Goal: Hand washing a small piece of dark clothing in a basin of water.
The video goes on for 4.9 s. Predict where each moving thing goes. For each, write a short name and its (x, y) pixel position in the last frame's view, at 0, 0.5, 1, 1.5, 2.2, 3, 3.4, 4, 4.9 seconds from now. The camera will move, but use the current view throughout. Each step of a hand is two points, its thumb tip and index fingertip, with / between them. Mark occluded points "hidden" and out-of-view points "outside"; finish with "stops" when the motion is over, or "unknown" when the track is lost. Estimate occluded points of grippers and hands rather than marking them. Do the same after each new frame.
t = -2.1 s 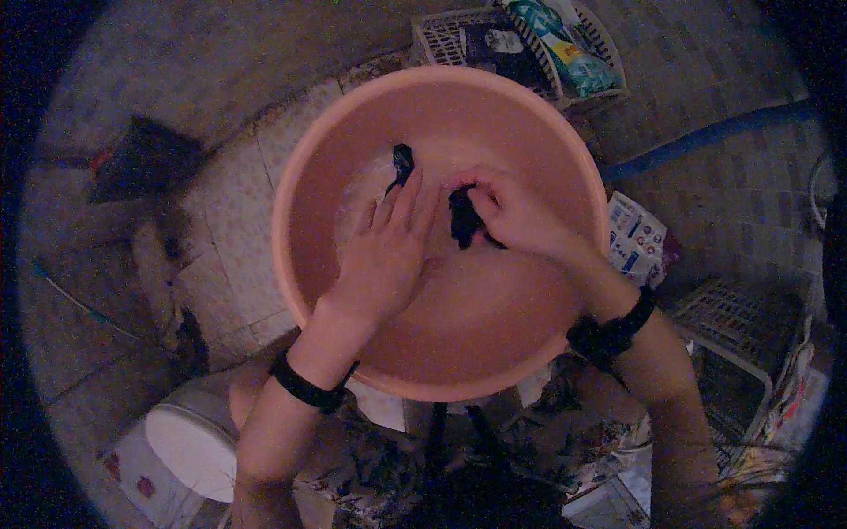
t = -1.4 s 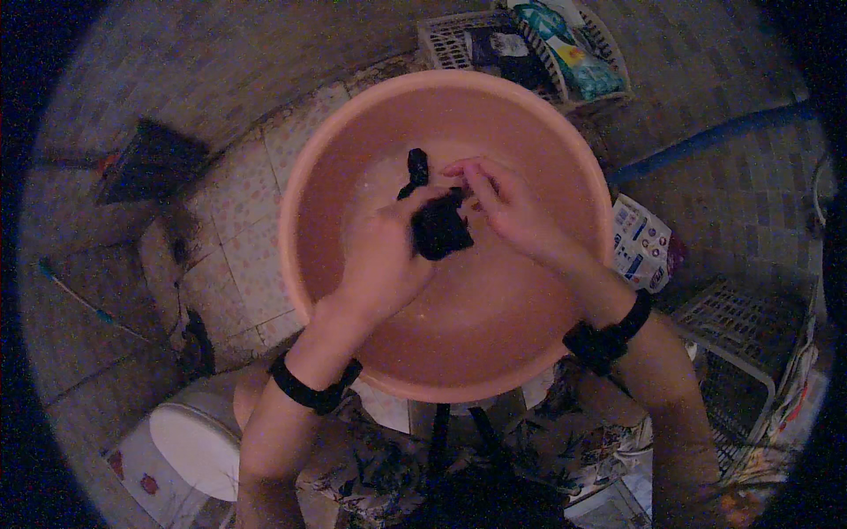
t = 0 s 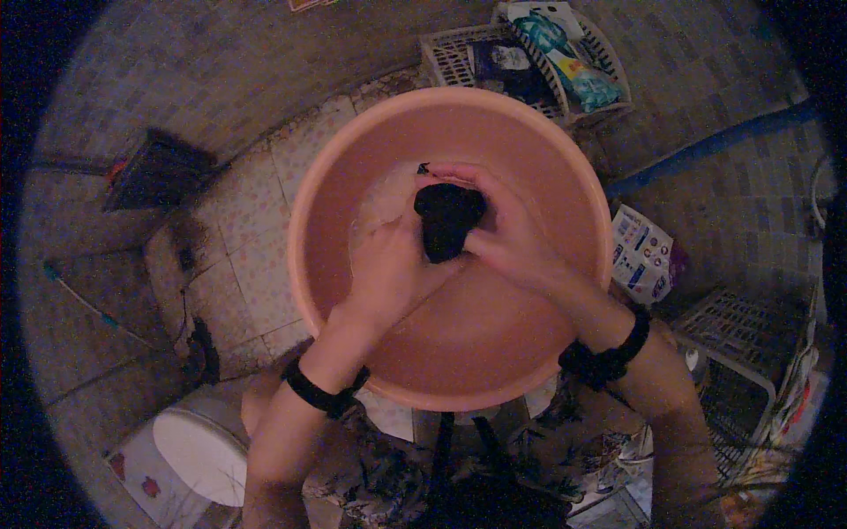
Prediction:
black sock: (447, 218) (432, 236) (455, 271) (449, 264) (451, 244) (425, 244) (455, 247) (441, 247) (435, 258)
left hand: (454, 257)/(430, 199) (403, 253)/(403, 214) (453, 286)/(428, 274) (427, 265)/(425, 268) (413, 265)/(404, 240) (385, 263)/(382, 244) (416, 250)/(420, 221) (452, 275)/(431, 185) (442, 260)/(430, 233)
right hand: (459, 234)/(438, 170) (459, 250)/(427, 191) (472, 273)/(454, 245) (465, 268)/(463, 254) (476, 246)/(469, 213) (449, 247)/(441, 234) (476, 240)/(475, 232) (449, 207)/(437, 228) (450, 287)/(417, 228)

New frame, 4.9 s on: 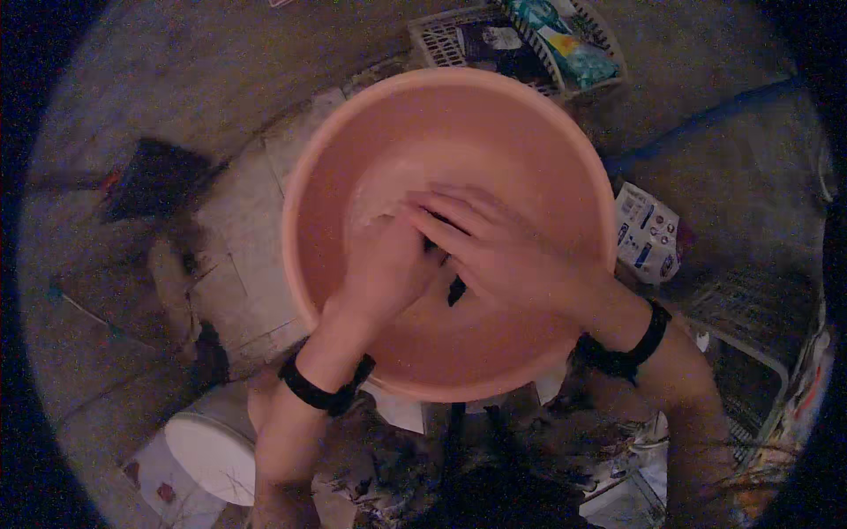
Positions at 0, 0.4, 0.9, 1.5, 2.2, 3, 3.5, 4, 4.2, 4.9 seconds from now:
black sock: (431, 242) (451, 262) (450, 250) (457, 233) (437, 223) (458, 231) (448, 255) (396, 278) (388, 287) (440, 236)
black sock: (457, 288) (457, 288) (457, 288) (457, 288) (457, 288) (457, 288) (457, 288) (395, 323) (382, 323) (415, 249)
left hand: (439, 244)/(426, 218) (459, 271)/(434, 263) (432, 241)/(433, 237) (439, 244)/(430, 228) (392, 243)/(390, 220) (419, 240)/(427, 218) (416, 246)/(423, 232) (395, 290)/(386, 224) (379, 299)/(369, 266) (410, 255)/(428, 222)
right hand: (448, 270)/(409, 212) (453, 246)/(437, 225) (459, 257)/(450, 235) (470, 243)/(458, 213) (464, 212)/(438, 180) (481, 247)/(472, 237) (473, 265)/(477, 256) (426, 306)/(417, 289) (409, 306)/(399, 287) (450, 260)/(430, 219)

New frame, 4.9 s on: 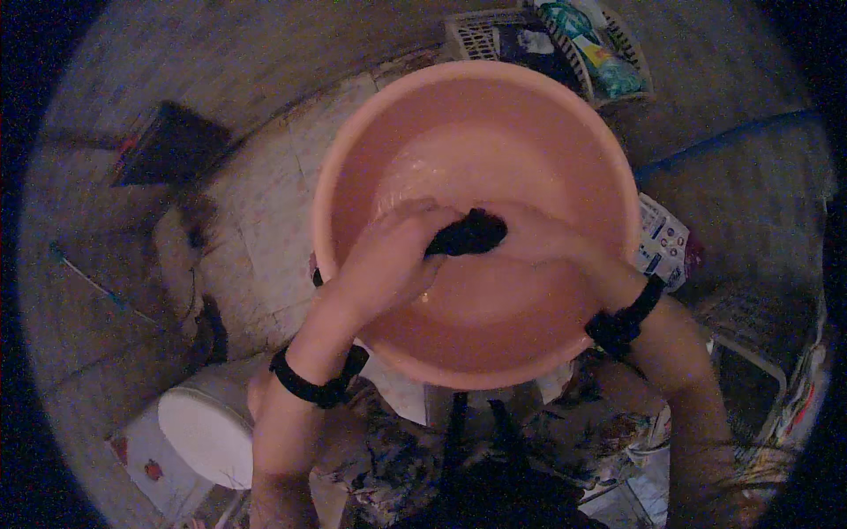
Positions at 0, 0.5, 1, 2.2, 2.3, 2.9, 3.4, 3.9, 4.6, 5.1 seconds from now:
black sock: (470, 230) (461, 218) (483, 217) (475, 216) (462, 222) (480, 212) (473, 209) (480, 219) (470, 218) (461, 215)
black sock: (464, 239) (470, 226) (491, 230) (473, 226) (463, 229) (467, 236) (458, 238) (467, 232) (474, 228) (474, 220)
left hand: (440, 247)/(462, 215) (399, 236)/(419, 209) (455, 248)/(466, 231) (441, 268)/(445, 249) (431, 267)/(435, 246) (418, 274)/(427, 253) (418, 270)/(427, 253) (424, 264)/(432, 248) (443, 261)/(467, 218) (464, 248)/(457, 152)
right hand: (477, 255)/(459, 213) (498, 243)/(488, 195) (510, 247)/(489, 215) (503, 251)/(492, 229) (491, 249)/(481, 229) (493, 250)/(484, 227) (483, 251)/(469, 230) (484, 257)/(476, 242) (516, 261)/(516, 252) (461, 225)/(481, 230)

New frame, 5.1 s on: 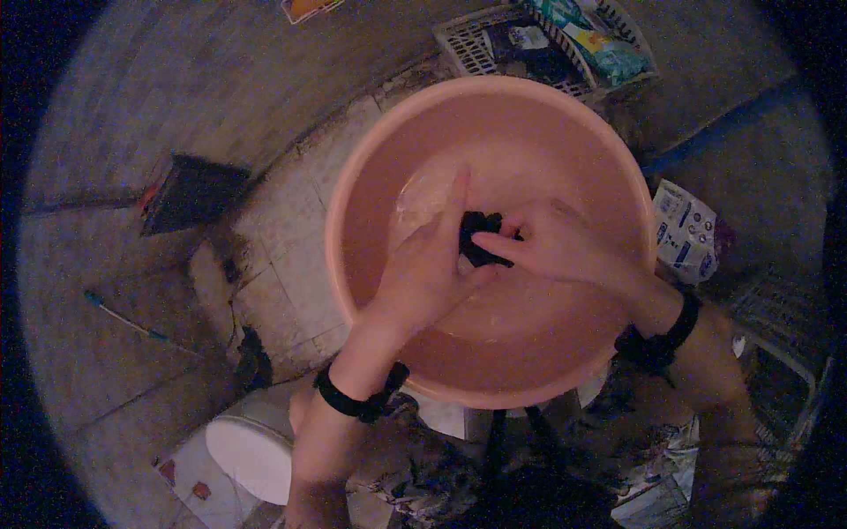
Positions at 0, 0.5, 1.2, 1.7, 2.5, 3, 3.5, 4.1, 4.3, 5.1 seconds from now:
black sock: (482, 233) (521, 209) (498, 222) (485, 251) (502, 263) (498, 245) (518, 226) (483, 234) (483, 234) (469, 213)
black sock: (480, 253) (524, 231) (494, 237) (481, 272) (504, 272) (498, 256) (520, 234) (483, 247) (486, 250) (474, 224)
left hand: (488, 265)/(468, 170) (544, 256)/(490, 151) (501, 249)/(487, 224) (502, 283)/(494, 272) (483, 264)/(478, 261) (496, 254)/(483, 230) (465, 260)/(450, 218) (435, 269)/(435, 243) (443, 281)/(448, 255) (418, 265)/(420, 244)
right hand: (482, 243)/(505, 243) (525, 144)/(503, 164) (504, 174)/(502, 160) (504, 264)/(452, 241) (508, 266)/(508, 254) (512, 251)/(507, 230) (545, 240)/(528, 207) (508, 257)/(475, 227) (516, 261)/(489, 249) (508, 237)/(504, 230)

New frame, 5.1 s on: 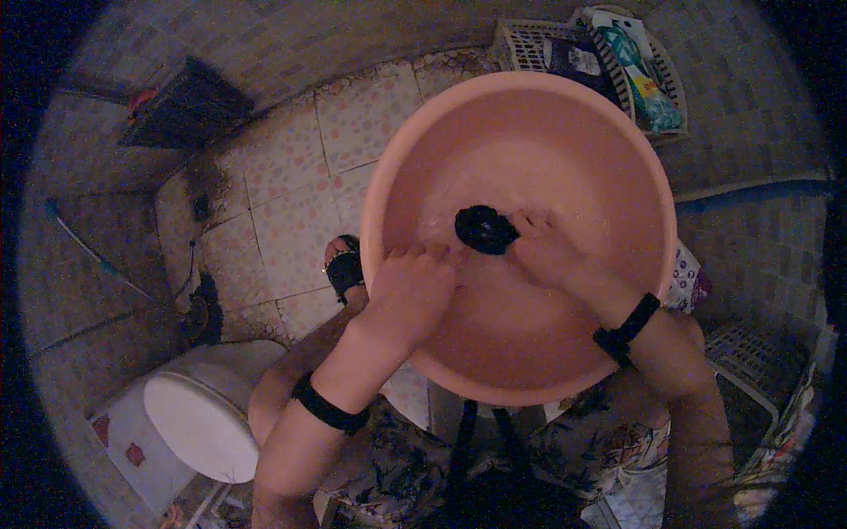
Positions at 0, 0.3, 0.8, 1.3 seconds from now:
black sock: (484, 227) (495, 258) (545, 280) (547, 254)
black sock: (487, 239) (496, 269) (550, 294) (552, 269)
left hand: (444, 278)/(447, 255) (459, 311)/(454, 271) (558, 318)/(544, 231) (560, 276)/(553, 197)
right hand: (520, 260)/(515, 251) (514, 273)/(529, 273) (552, 240)/(535, 257) (565, 251)/(554, 223)

